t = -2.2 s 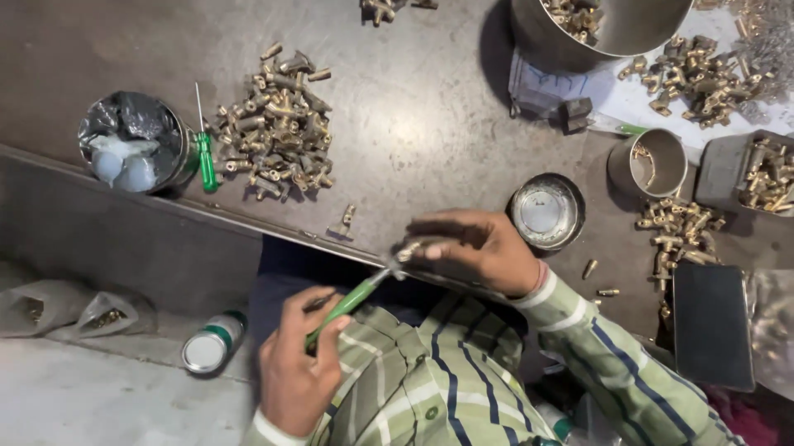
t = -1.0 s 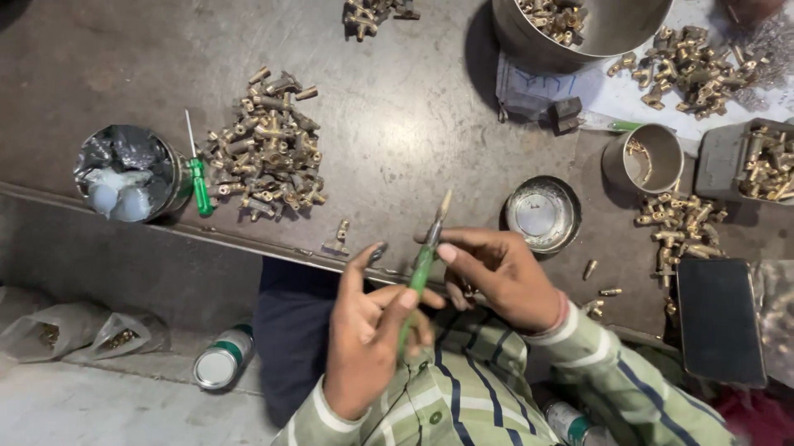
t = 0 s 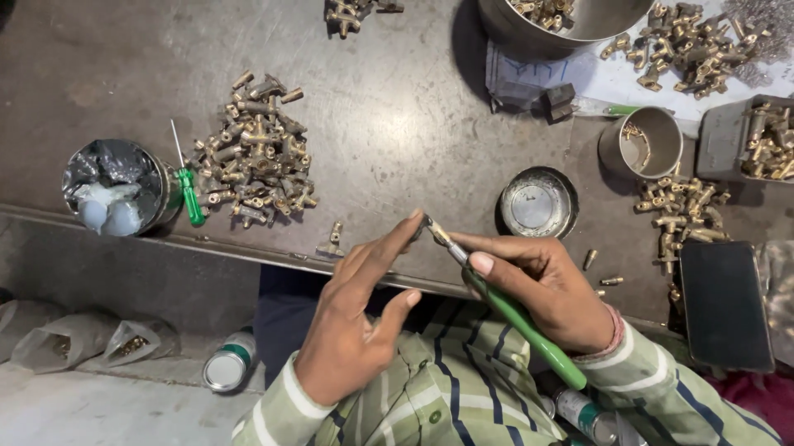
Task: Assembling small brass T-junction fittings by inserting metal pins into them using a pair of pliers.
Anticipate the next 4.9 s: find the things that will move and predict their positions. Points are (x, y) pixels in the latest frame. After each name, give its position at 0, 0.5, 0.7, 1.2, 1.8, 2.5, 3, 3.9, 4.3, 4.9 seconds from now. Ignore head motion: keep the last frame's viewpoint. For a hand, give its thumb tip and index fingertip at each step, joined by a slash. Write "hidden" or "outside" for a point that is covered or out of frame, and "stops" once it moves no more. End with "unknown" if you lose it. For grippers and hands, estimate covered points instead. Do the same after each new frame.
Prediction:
green-handled tool: (511, 310) (499, 305) (446, 280) (379, 264) (378, 270) (386, 275) (396, 274) (404, 291) (404, 273) (485, 180)
brass T-fitting: hidden hidden hidden (472, 190) (447, 212) (453, 211) (489, 174) (512, 168) (463, 220) hidden
tapered brass pin: (439, 233) (429, 226) (424, 187) (447, 206) hidden hidden (455, 209) (464, 222) hidden hidden
left hand: (411, 302)/(414, 215) (399, 294)/(414, 230) (436, 313)/(387, 224) (363, 284)/(346, 252) (356, 283)/(348, 248) (381, 274)/(365, 243) (385, 288)/(371, 255) (382, 288)/(392, 256) (390, 297)/(379, 262) (470, 200)/(451, 122)
right hand: (477, 264)/(445, 239) (462, 264)/(439, 237) (438, 238)/(426, 229) (504, 169)/(481, 162) (467, 208)/(452, 190) (473, 200)/(458, 192) (512, 166)/(492, 163) (547, 154)/(527, 139) (476, 225)/(463, 210) (515, 184)/(493, 180)

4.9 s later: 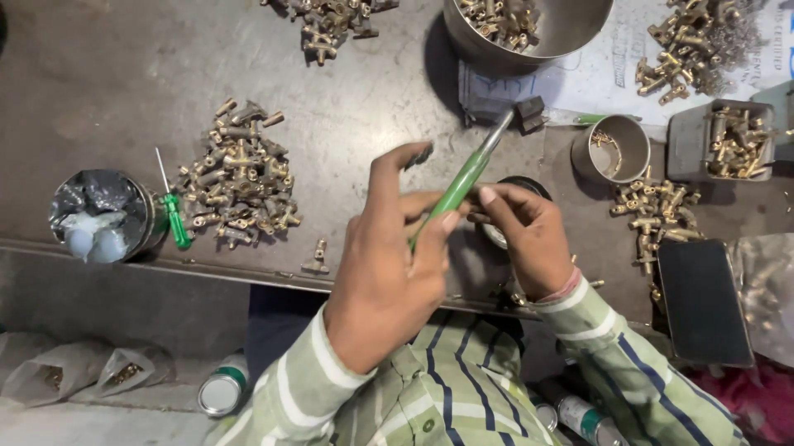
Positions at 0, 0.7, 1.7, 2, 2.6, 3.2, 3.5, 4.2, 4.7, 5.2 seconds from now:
green-handled tool: (457, 191) (261, 280) (254, 281) (276, 270) (336, 293) (323, 338) (336, 319) (317, 340) (348, 320) (344, 310)
brass T-fitting: (268, 120) (251, 120) (221, 108) (314, 168) (339, 236) (345, 288) (396, 225) (347, 297) (395, 284) (386, 272)
left hand: (443, 211)/(421, 137) (259, 306)/(220, 273) (250, 311)/(210, 278) (272, 288)/(230, 255) (315, 308)/(296, 272) (320, 346)/(298, 313) (337, 323)/(312, 290) (311, 349)/(290, 317) (345, 331)/(326, 304) (341, 323)/(326, 298)
right hand: (493, 192)/(472, 189) (276, 114)/(264, 103) (248, 99)/(241, 90) (356, 167)/(355, 144) (384, 252)/(379, 254) (369, 279)/(360, 265) (435, 202)/(419, 198) (417, 242)/(400, 234) (419, 290)/(404, 264) (408, 278)/(396, 251)

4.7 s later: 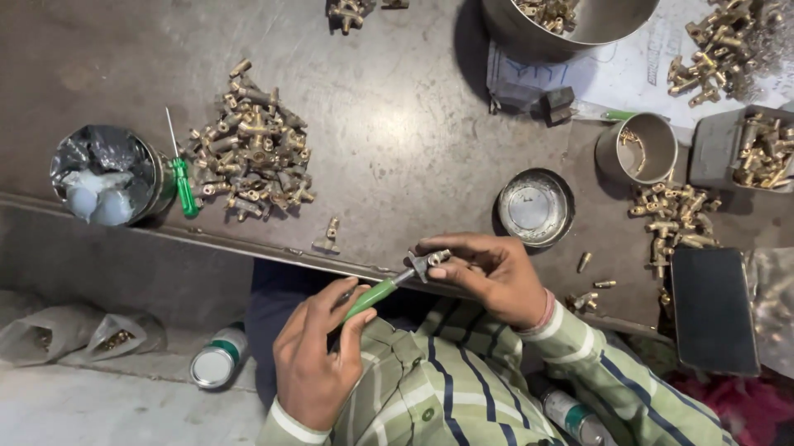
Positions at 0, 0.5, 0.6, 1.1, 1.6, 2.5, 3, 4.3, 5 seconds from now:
green-handled tool: (370, 297) (366, 287) (365, 286) (363, 290) (338, 292) (330, 299) (325, 297) (363, 277) (346, 298)
brass T-fitting: (427, 263) (421, 250) (421, 250) (422, 255) (424, 222) (409, 218) hidden hidden hidden
brass T-fitting: hidden hidden hidden hidden hidden hidden hidden (424, 218) (384, 251)
tapered brass pin: hidden hidden hidden hidden (386, 236) hidden hidden (457, 259) (457, 259)
left hand: (365, 308)/(349, 279) (361, 299)/(351, 273) (354, 301)/(346, 274) (355, 296)/(339, 274) (340, 303)/(311, 275) (334, 308)/(303, 271) (328, 310)/(295, 277) (360, 290)/(337, 252) (343, 317)/(327, 276)
right hand: (439, 273)/(426, 246) (429, 260)/(418, 232) (431, 262)/(420, 231) (432, 268)/(423, 233) (427, 234)/(419, 218) (410, 222)/(402, 213) (405, 270)/(391, 258) (434, 214)/(419, 206) (386, 253)/(376, 245)

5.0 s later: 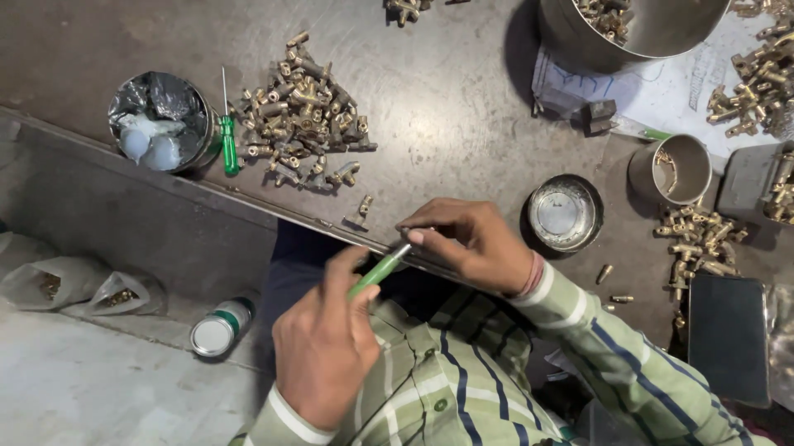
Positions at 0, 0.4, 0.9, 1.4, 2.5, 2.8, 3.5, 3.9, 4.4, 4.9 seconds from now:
green-handled tool: (375, 274) (351, 302) (401, 275) (508, 288) (495, 285) (408, 237) (436, 241) (426, 252) (443, 259) (441, 257)
brass T-fitting: (413, 235) (393, 259) (503, 207) (524, 257) (521, 250) (493, 213) (488, 205) (490, 213) (496, 208) (517, 196)
tapered brass pin: hidden hidden (452, 224) (460, 205) (465, 190) (468, 178) hidden hidden hidden (501, 212)
left hand: (368, 293)/(360, 248) (343, 308)/(323, 280) (397, 281)/(374, 244) (435, 275)/(418, 218) (467, 291)/(435, 208) (391, 255)/(376, 221) (410, 252)/(420, 223) (396, 256)/(404, 222) (423, 270)/(423, 244) (427, 268)/(421, 230)
right hand: (416, 237)/(405, 229) (449, 217)/(433, 199) (508, 206)/(487, 181) (488, 249)/(473, 221) (485, 235)/(467, 219) (510, 199)/(485, 184) (508, 205)/(494, 183) (505, 215)/(495, 200) (513, 210)/(500, 196) (536, 193)/(519, 176)

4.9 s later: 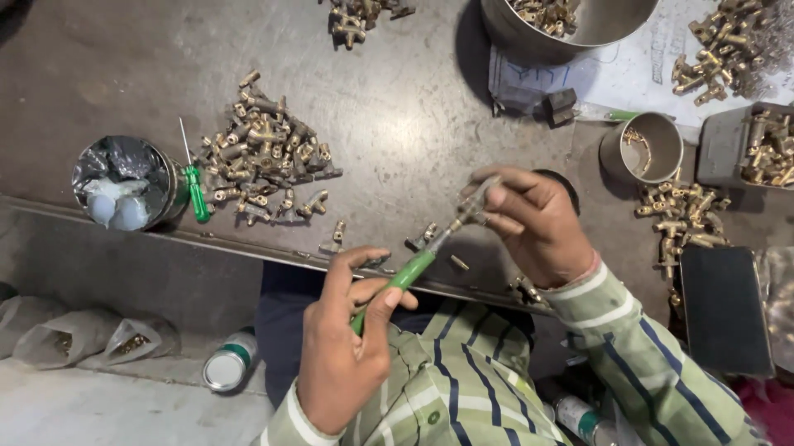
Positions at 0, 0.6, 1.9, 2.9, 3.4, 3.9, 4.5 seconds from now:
green-handled tool: (404, 275) (398, 277) (376, 253) (272, 288) (326, 268) (329, 312) (370, 281)
brass T-fitting: (479, 198) (461, 225) (444, 226) hidden hidden hidden hidden
brass T-fitting: hidden hidden hidden (358, 190) (382, 187) (381, 246) (441, 194)
left hand: (391, 288)/(381, 251) (374, 288)/(371, 249) (367, 255)/(362, 203) (267, 311)/(235, 284) (321, 283)/(292, 247) (329, 326)/(304, 290) (354, 295)/(339, 259)
right hand: (496, 194)/(479, 178) (477, 227)/(465, 209) (517, 178)/(493, 171) (354, 196)/(353, 183) (399, 200)/(396, 195) (402, 263)/(397, 243) (451, 188)/(433, 171)

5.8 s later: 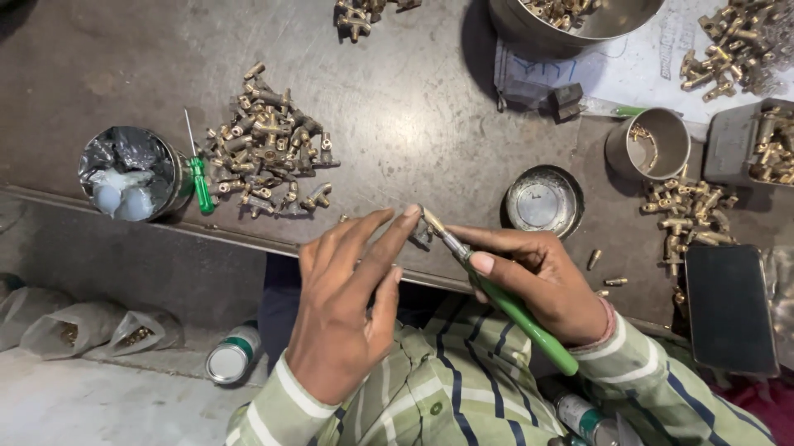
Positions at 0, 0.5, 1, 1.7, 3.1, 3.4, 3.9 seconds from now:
green-handled tool: (509, 304) (392, 241) (407, 249) (383, 251) (393, 252) (406, 285) (406, 262)
brass T-fitting: hidden (450, 225) (465, 199) (453, 202) (452, 212) (490, 190) (466, 212)
tapered brass pin: (433, 222) (428, 164) hidden hidden hidden (466, 220) hidden
left hand: (394, 274)/(410, 210) (391, 272)/(360, 232) (383, 273)/(382, 239) (361, 274)/(353, 246) (370, 279)/(366, 251) (387, 289)/(392, 255) (385, 281)/(380, 245)
right hand: (477, 263)/(447, 232) (421, 230)/(408, 212) (484, 189)/(465, 174) (465, 198)/(453, 190) (469, 201)/(453, 199) (516, 189)/(495, 177) (480, 216)/(468, 201)

